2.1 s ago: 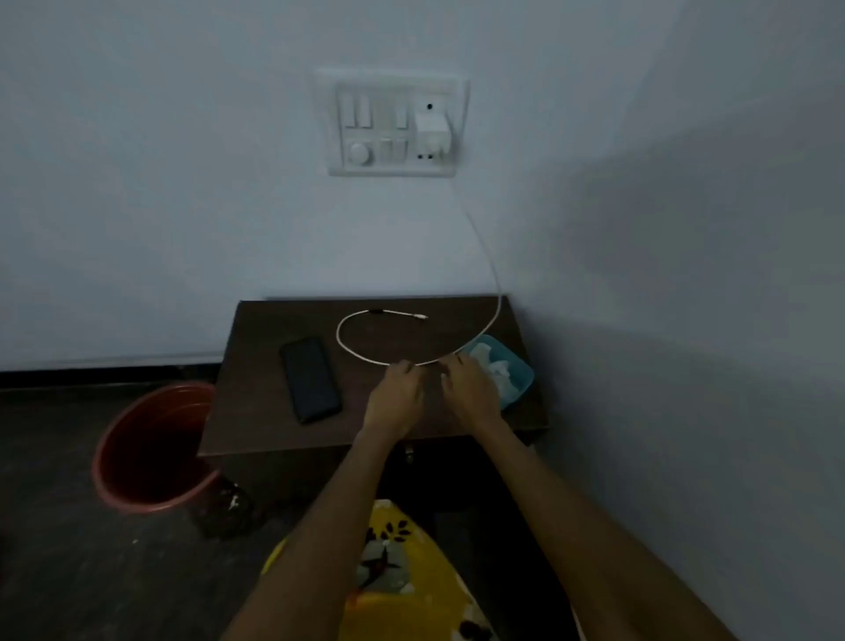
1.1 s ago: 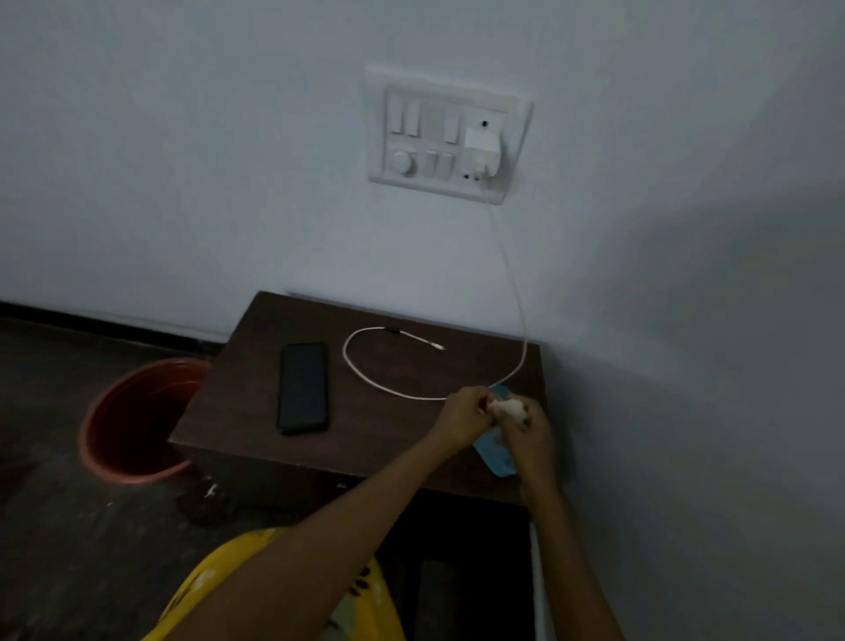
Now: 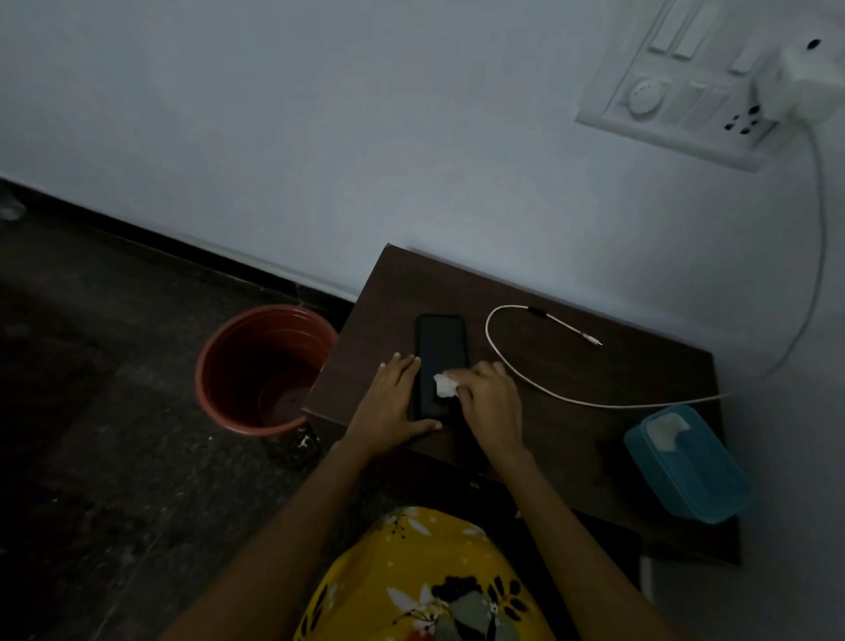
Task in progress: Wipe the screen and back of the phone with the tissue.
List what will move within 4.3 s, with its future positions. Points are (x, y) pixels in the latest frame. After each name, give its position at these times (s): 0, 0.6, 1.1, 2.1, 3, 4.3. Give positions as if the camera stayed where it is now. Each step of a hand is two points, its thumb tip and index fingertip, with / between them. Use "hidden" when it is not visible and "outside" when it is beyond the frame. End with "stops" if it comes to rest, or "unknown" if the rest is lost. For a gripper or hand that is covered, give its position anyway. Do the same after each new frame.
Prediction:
crumpled white tissue: (446, 385) (422, 344) (438, 362) (461, 417) (421, 319) (456, 386)
right hand: (459, 386)/(441, 376) (427, 339)/(419, 339) (449, 369)/(434, 354) (475, 429)/(457, 411) (436, 326)/(428, 317) (470, 382)/(453, 371)

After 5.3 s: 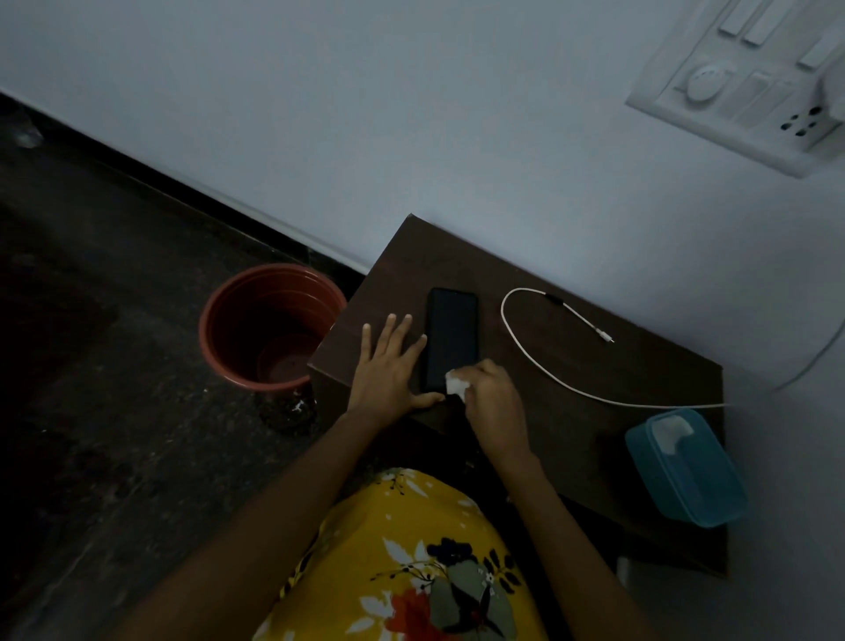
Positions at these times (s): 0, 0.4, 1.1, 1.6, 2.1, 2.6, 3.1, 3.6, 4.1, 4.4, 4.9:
crumpled white tissue: (456, 385) (480, 378) (426, 283) (429, 302) (426, 381) (437, 350) (480, 319) (498, 365) (512, 356) (518, 370) (524, 370)
black smartphone: (452, 341) (452, 340) (448, 348) (447, 351) (450, 332) (452, 336) (453, 338) (458, 337) (465, 334) (474, 330) (474, 331)
left hand: (439, 391)/(421, 330) (442, 387)/(428, 319) (444, 396)/(414, 351) (444, 396)/(412, 340) (442, 395)/(401, 330) (442, 391)/(424, 314) (450, 393)/(430, 309) (451, 389)/(425, 321) (438, 339)/(466, 352) (454, 337)/(481, 352) (456, 341)/(473, 357)
right hand: (459, 382)/(448, 374) (490, 375)/(480, 364) (445, 284)/(433, 278) (442, 296)/(428, 289) (430, 375)/(420, 368) (448, 347)/(430, 337) (483, 317)/(477, 321) (481, 365)/(477, 361) (497, 352)/(495, 350) (517, 370)/(513, 367) (517, 375)/(520, 359)

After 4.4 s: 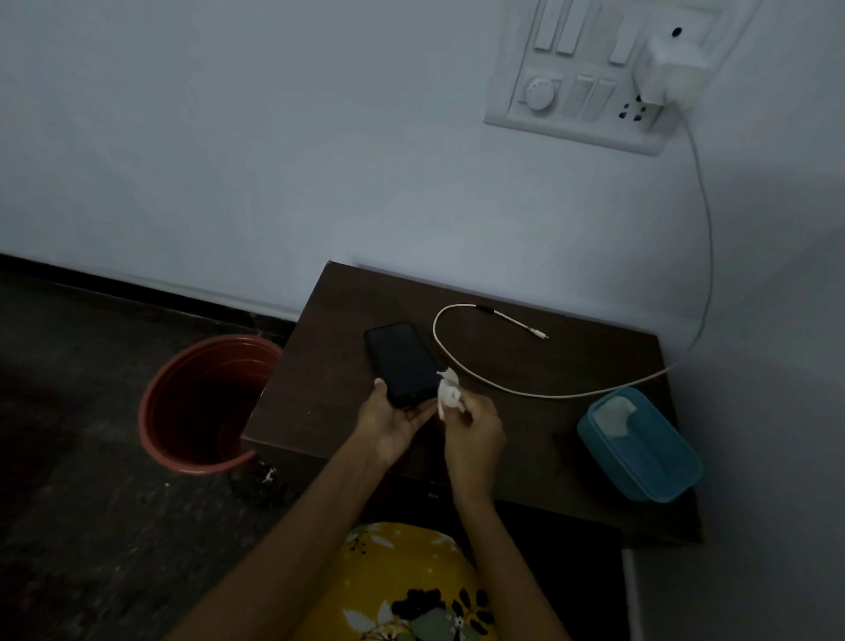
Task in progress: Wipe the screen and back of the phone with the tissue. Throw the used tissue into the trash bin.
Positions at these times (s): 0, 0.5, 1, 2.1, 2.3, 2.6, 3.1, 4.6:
crumpled white tissue: (449, 393) (453, 391) (448, 371) (352, 376) (356, 396) (400, 342) (405, 364) (246, 415)
black smartphone: (403, 362) (404, 363) (399, 366) (387, 395) (386, 380) (387, 379) (386, 377) (389, 367)
left hand: (383, 375)/(417, 381) (386, 378)/(412, 387) (377, 382)/(393, 386) (399, 428)/(357, 383) (397, 425)/(364, 398) (399, 419)/(357, 378) (397, 420)/(356, 380) (223, 361)/(214, 336)
right hand: (446, 393)/(444, 390) (448, 397)/(448, 381) (443, 375)/(439, 372) (357, 362)/(344, 364) (363, 386)/(348, 387) (408, 342)/(396, 334) (416, 369)/(398, 361) (259, 323)/(261, 322)

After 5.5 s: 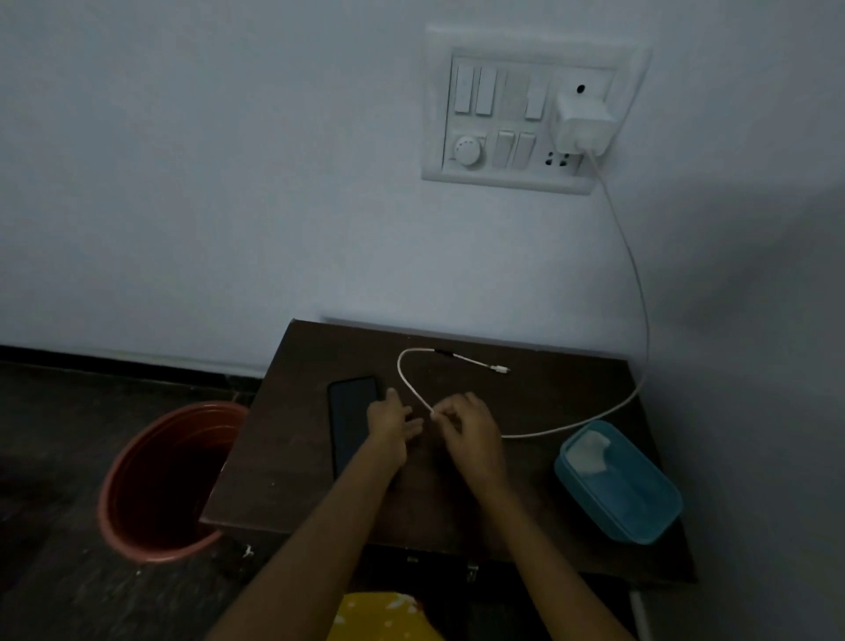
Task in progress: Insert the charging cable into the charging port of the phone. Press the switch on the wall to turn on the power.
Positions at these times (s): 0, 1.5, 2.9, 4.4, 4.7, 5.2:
black smartphone: (354, 426) (361, 433) (365, 405) (369, 413) (364, 421) (366, 428)
white charging cable: (535, 435) (491, 468) (484, 475) (497, 455) (496, 462) (502, 454)
left hand: (391, 387)/(398, 397) (318, 435)/(335, 443) (330, 409)/(394, 410) (337, 428)/(373, 424) (300, 421)/(329, 432) (295, 416)/(313, 434)
right hand: (434, 417)/(433, 420) (402, 451)/(392, 456) (366, 445)/(347, 477) (394, 433)/(386, 436) (391, 448)/(384, 448) (395, 463)/(386, 460)

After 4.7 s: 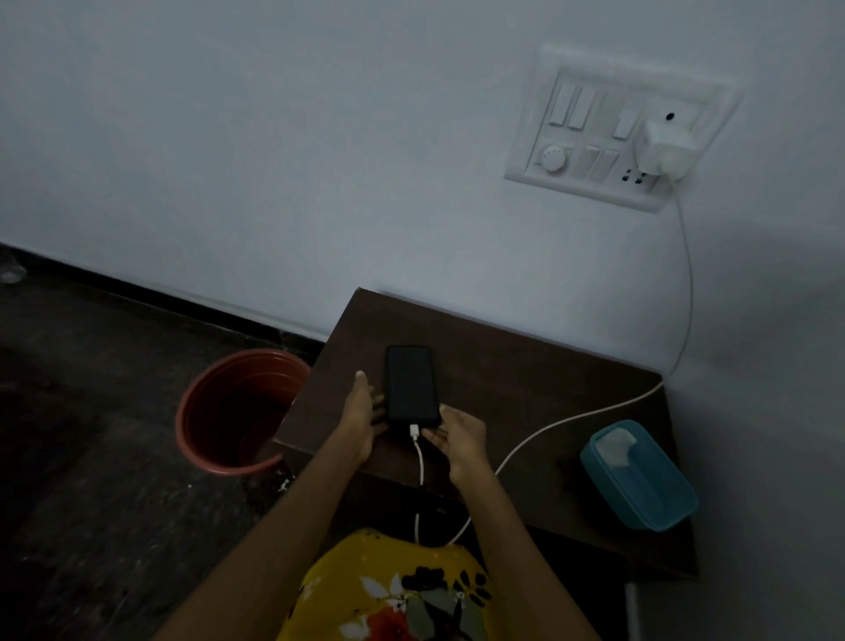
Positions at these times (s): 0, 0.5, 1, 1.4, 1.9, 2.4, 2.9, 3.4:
left hand: (366, 373)/(385, 388) (363, 367)/(370, 388) (425, 331)/(394, 322) (608, 203)/(549, 167) (589, 132)/(534, 108) (518, 184)/(471, 156) (380, 298)/(348, 275) (368, 351)/(346, 322)
right hand: (440, 410)/(432, 409) (439, 425)/(430, 421) (490, 346)/(499, 331) (610, 230)/(645, 165) (581, 197)/(623, 136) (565, 192)/(616, 147) (470, 314)/(490, 289) (458, 358)/(472, 333)

